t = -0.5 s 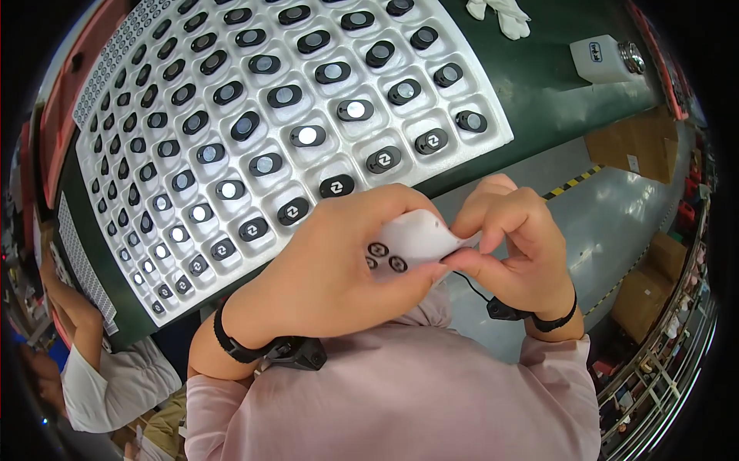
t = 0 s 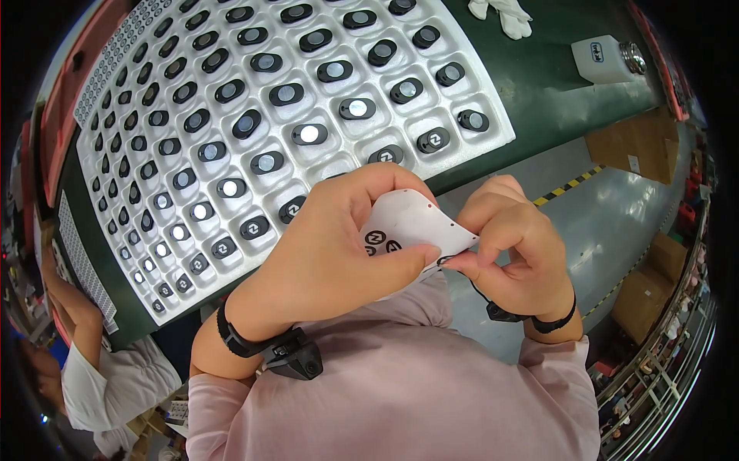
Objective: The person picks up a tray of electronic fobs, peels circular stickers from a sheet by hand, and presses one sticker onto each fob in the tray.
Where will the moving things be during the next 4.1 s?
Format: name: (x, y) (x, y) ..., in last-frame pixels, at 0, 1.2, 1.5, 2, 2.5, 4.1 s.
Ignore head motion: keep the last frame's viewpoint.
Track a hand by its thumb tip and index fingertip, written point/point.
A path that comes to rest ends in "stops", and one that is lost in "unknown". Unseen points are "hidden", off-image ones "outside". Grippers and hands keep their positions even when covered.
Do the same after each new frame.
white sticker sheet: (410, 230) (466, 213) hidden hidden hidden hidden
round black logo sticker: (443, 262) (477, 129) (473, 127) (480, 121) (474, 122) hidden
left hand: (432, 258)/(430, 205) (432, 249)/(445, 237) (439, 223)/(451, 210) (449, 194)/(445, 186) (445, 188)/(441, 183) (453, 198)/(443, 190)
right hand: (440, 264)/(482, 257) (493, 136)/(500, 113) (488, 128)/(489, 106) (496, 117)/(498, 109) (489, 113)/(492, 107) unknown

